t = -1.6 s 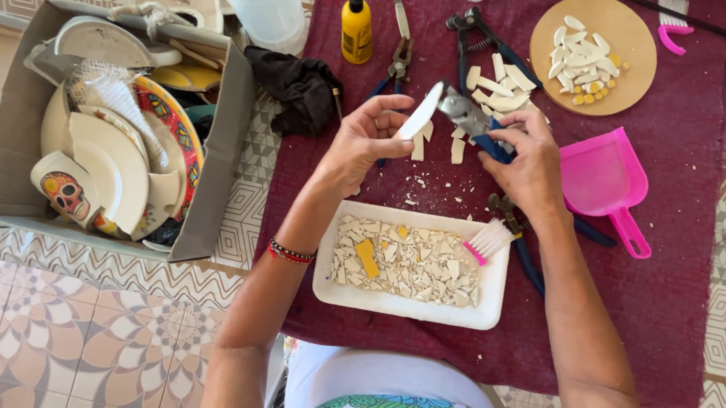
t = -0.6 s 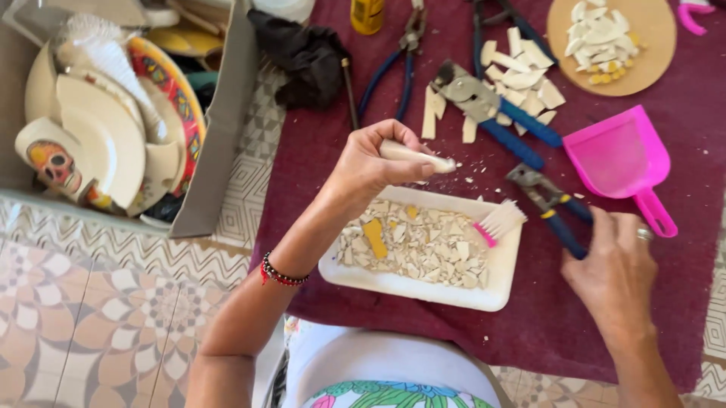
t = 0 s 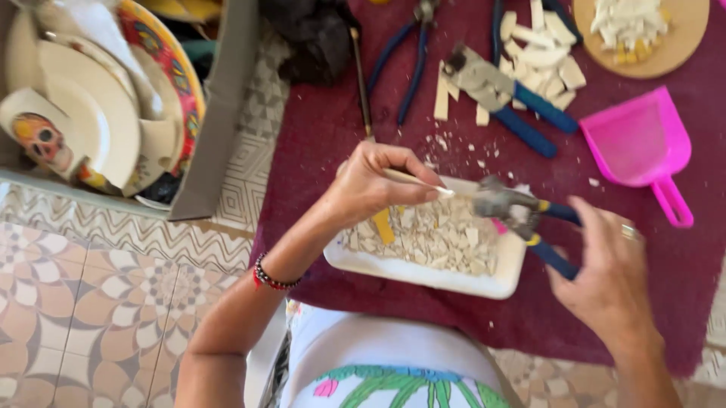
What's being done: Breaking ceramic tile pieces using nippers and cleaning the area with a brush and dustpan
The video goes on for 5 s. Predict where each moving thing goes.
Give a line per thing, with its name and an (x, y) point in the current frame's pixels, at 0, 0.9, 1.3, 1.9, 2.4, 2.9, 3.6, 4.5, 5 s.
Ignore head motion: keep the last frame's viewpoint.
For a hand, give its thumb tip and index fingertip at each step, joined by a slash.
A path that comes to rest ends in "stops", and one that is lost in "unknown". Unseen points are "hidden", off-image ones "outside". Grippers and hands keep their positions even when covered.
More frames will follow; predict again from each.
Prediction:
silver tile-cutting pliers with blue handles: (507, 97) (507, 97) (507, 97) (507, 97) (509, 100) (527, 109) (600, 72) (531, 95) (531, 95)
tile nippers with navy and yellow handles: (525, 220) (498, 230) (522, 215) (577, 203) (575, 209) (575, 209) (575, 209) (575, 209) (570, 203)
long white ceramic shard: (417, 181) (412, 194) (508, 29) (508, 41) stops
long white ceramic shard: (441, 99) (441, 99) (441, 99) (441, 99) (441, 99) (449, 97) (440, 104) (451, 95) (424, 122)
left hand: (436, 199)/(434, 191) (436, 210)/(434, 205) (514, 44)/(515, 24) (418, 55)/(466, 36) (423, 40)/(445, 59) (455, 100)/(450, 74) (435, 46)/(437, 55) (442, 105)/(458, 97) (440, 135)/(431, 121)
right hand: (554, 261)/(577, 200) (532, 245)/(535, 235) (535, 239)/(567, 205) (551, 247)/(617, 203) (520, 140)/(535, 96) (542, 102)/(558, 107) (602, 92)/(609, 97) (549, 279)/(612, 210) (572, 265)/(619, 203)

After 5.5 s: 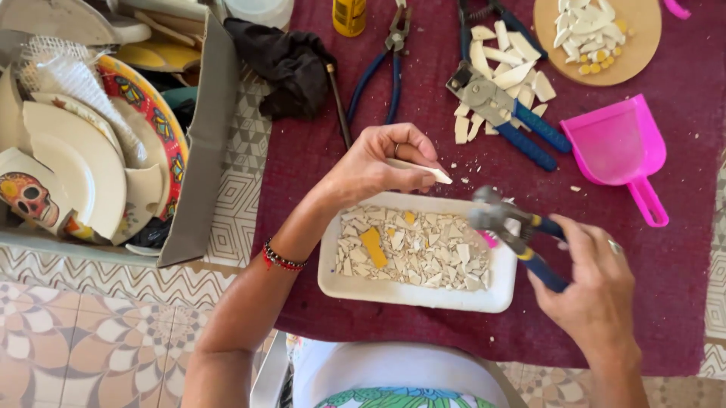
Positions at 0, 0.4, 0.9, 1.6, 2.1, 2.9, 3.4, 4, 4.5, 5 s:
tile nippers with navy and yellow handles: (516, 231) (492, 227) (489, 226) (488, 233) (565, 223) (539, 237) (489, 238) (479, 246) (488, 237) (486, 244)
long white ceramic shard: (422, 171) (421, 185) (421, 187) (427, 168) (432, 138) (438, 156) (429, 179) (422, 181) (429, 187) (425, 189)
left hand: (434, 180)/(433, 162) (436, 197)/(442, 189) (438, 202)/(441, 196) (419, 167)/(443, 151) (415, 148)/(429, 108) (445, 163)/(432, 122) (443, 198)/(436, 149) (433, 192)/(422, 159) (446, 201)/(430, 174) (443, 206)/(428, 175)
right hand: (538, 263)/(555, 219) (511, 256)/(530, 221) (510, 254)/(530, 219) (509, 254)/(529, 227) (552, 261)/(604, 225) (539, 268)/(577, 227) (492, 268)/(517, 230) (484, 275)/(500, 242) (487, 272)/(511, 230) (484, 270)/(505, 253)

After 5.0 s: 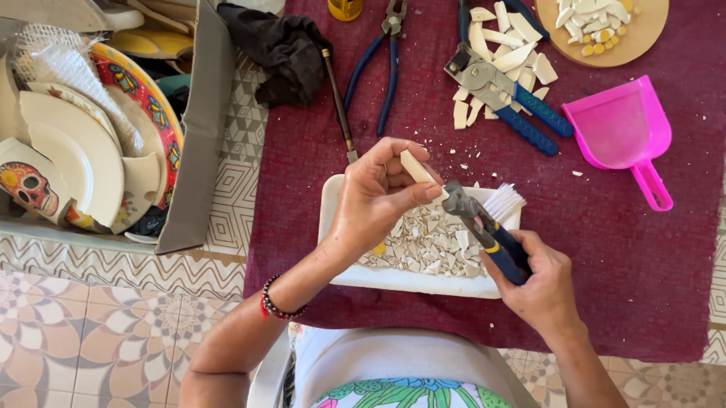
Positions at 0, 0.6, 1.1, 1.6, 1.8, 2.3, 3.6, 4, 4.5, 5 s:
silver tile-cutting pliers with blue handles: (506, 95) (506, 95) (506, 95) (506, 95) (506, 95) (525, 106) (402, 25) (400, 33) outside hidden
tile nippers with navy and yellow handles: (485, 230) (501, 229) (495, 227) (508, 230) (560, 223) (569, 227) (565, 209) stops
slim pliers with curved navy handles: (389, 34) (389, 34) (389, 34) (389, 34) (389, 34) (389, 34) (389, 34) (378, 86) (418, 4) hidden
long white ceramic shard: (421, 173) (444, 169) (443, 171) (448, 140) (478, 79) hidden hidden hidden hidden hidden
left hand: (440, 191)/(425, 160) (456, 180)/(440, 154) (463, 184)/(443, 155) (440, 123)/(450, 119) (472, 47)/(477, 46) (497, 63)/(525, 65) (402, 62)/(405, 63) (405, 64)/(408, 70) outside unknown
right hand: (484, 257)/(505, 240) (501, 266)/(530, 230) (494, 259)/(513, 231) (505, 268)/(535, 228) (543, 265)/(595, 223) (553, 266)/(609, 223) (547, 242)/(597, 210) stops

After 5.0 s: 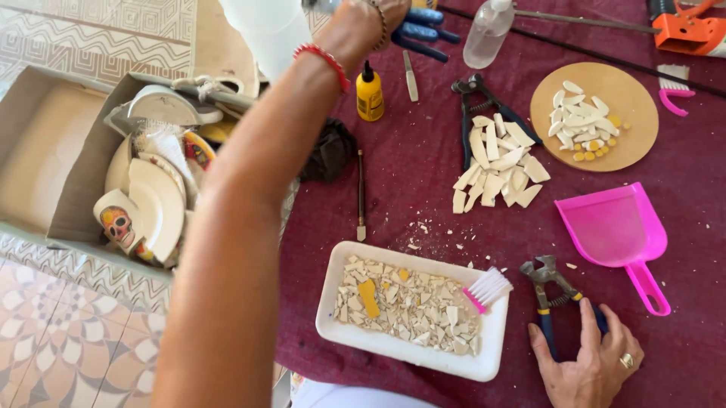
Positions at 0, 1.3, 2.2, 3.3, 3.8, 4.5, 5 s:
tile nippers with navy and yellow handles: (556, 297) (556, 297) (568, 297) (586, 288) stops
black spring-loaded wheeled nippers: (482, 105) (479, 103) (408, 89) stops
pile of white ceramic shards: (498, 163) (498, 163) (498, 163) (498, 163) (496, 156) (499, 117) (498, 117)
right hand: (534, 325)/(585, 301) (534, 328)/(585, 307) (548, 324)/(591, 305) (539, 303)/(537, 289) (496, 210)/(518, 171) (497, 155)/(509, 127) (507, 172)/(500, 162)

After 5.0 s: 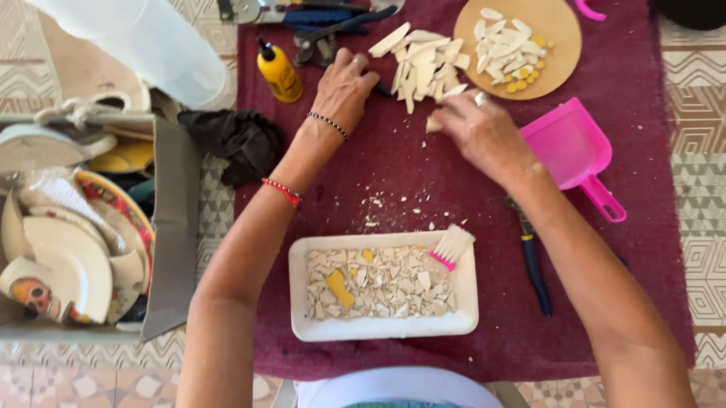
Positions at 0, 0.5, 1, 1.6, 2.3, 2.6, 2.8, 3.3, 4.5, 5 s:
tile nippers with navy and yellow handles: (529, 232) (529, 232) (529, 232) (529, 232) (556, 237) (540, 245) (558, 253) (563, 260) (576, 252) (576, 252)
pink dustpan: (571, 148) (571, 148) (571, 148) (571, 148) (571, 148) (571, 148) (571, 148) (571, 148) (545, 144) (383, 161)
small pink brush with white bristles: (450, 247) (450, 247) (450, 247) (450, 247) (450, 247) (450, 247) (450, 247) (450, 247) hidden (434, 241)
pile of white ceramic shards: (425, 65) (420, 66) (418, 52) (418, 53) (411, 59) stops
left hand: (359, 82)/(369, 78) (384, 98)/(398, 88) (395, 65)/(388, 66) (407, 83)/(403, 84) (401, 129)/(401, 137) (375, 202)/(373, 194) (314, 224)/(311, 213) (294, 278)/(288, 257) (585, 196)/(586, 199) (360, 219)/(394, 216)
right hand: (449, 121)/(440, 112) (443, 112)/(441, 103) (432, 90)/(430, 83) (433, 73)/(440, 75) (516, 240)/(552, 204) (527, 265)/(562, 221) (556, 277)/(579, 242) (532, 272)/(547, 250) (427, 272)/(427, 267) (435, 260)/(416, 239)

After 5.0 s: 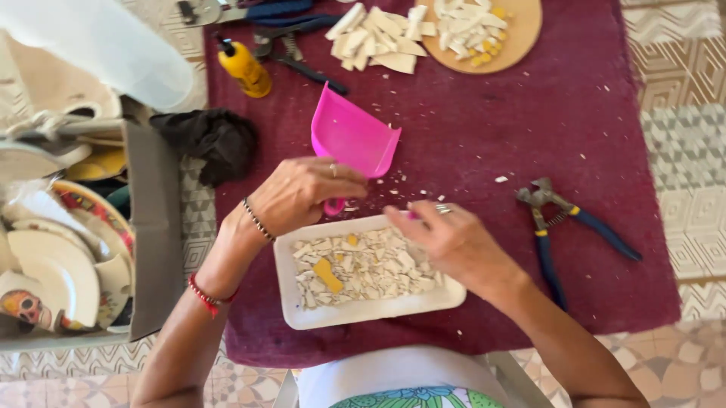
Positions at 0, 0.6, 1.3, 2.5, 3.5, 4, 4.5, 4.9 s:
pink dustpan: (353, 138) (330, 141) (353, 151) (348, 157) (350, 163) (350, 164) (348, 164) (448, 151)
small pink brush with white bristles: (413, 214) (388, 59) (374, 96) (399, 92) (372, 143) (391, 135) (370, 154) (563, 47)
left hand: (337, 197)/(369, 192) (308, 199)/(326, 193) (329, 193)/(332, 166) (325, 194)/(325, 187) (324, 199)/(326, 193) (323, 198)/(326, 193) (324, 196)/(329, 190) (411, 173)/(420, 169)
right hand: (415, 232)/(394, 214) (392, 65)/(390, 59) (371, 96)/(383, 100) (403, 104)/(409, 101) (373, 132)/(364, 118) (395, 129)/(389, 123) (375, 138)/(370, 140) (575, 36)/(566, 26)

